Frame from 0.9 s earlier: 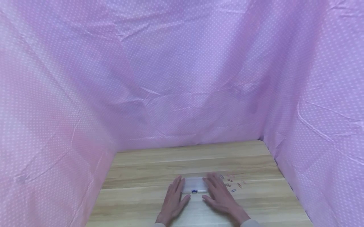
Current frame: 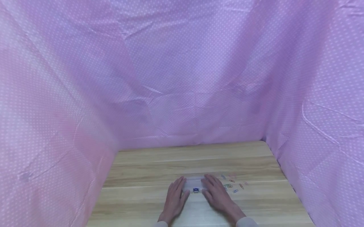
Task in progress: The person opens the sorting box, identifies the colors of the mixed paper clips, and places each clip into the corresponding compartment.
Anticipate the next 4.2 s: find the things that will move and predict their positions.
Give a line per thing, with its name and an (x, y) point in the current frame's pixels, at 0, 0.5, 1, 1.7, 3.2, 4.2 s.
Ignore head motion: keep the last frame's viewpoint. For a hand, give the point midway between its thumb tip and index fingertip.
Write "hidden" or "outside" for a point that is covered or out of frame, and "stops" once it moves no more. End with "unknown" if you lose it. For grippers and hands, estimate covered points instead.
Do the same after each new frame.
right hand: (201, 187) (201, 185) (198, 187) (195, 188) (195, 189) (196, 197)

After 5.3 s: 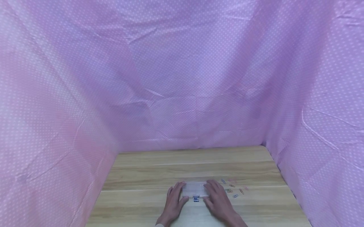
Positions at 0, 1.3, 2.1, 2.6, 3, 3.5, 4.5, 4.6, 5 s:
right hand: (203, 194) (205, 193) (204, 190) (206, 190) (207, 189) (206, 185) (206, 178) stops

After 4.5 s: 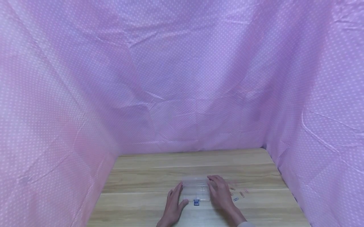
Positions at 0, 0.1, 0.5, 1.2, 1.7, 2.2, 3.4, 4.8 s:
right hand: (207, 181) (207, 182) (207, 183) (205, 188) (205, 191) (205, 193) (204, 193) (228, 190)

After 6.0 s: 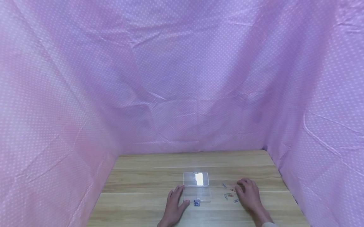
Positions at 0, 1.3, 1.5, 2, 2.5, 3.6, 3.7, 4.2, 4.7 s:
pink paper clip: hidden (236, 185) (236, 185) (236, 185) (234, 184) (218, 184) (216, 185) (209, 186) (206, 187)
right hand: (236, 187) (237, 188) (237, 187) (237, 187) (233, 187) (218, 188) (217, 188) (209, 188) (206, 190)

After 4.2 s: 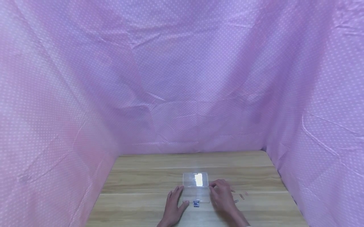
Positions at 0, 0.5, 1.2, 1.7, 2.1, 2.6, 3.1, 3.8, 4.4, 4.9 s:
right hand: (209, 189) (205, 191) (205, 191) (205, 190) (204, 190) (212, 191) (223, 189) (232, 188) stops

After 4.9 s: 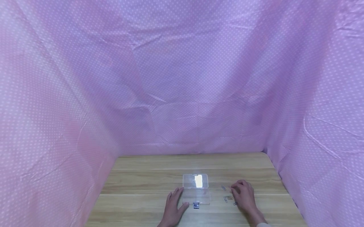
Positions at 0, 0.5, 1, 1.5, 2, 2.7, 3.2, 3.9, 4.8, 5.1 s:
pink paper clip: (231, 187) (231, 187) (231, 188) (231, 188) (231, 187) (227, 187) (222, 187) (213, 188) (207, 190) (206, 191)
right hand: (231, 191) (231, 191) (232, 191) (233, 190) (232, 190) (228, 190) (223, 190) (213, 192) (206, 193) (205, 193)

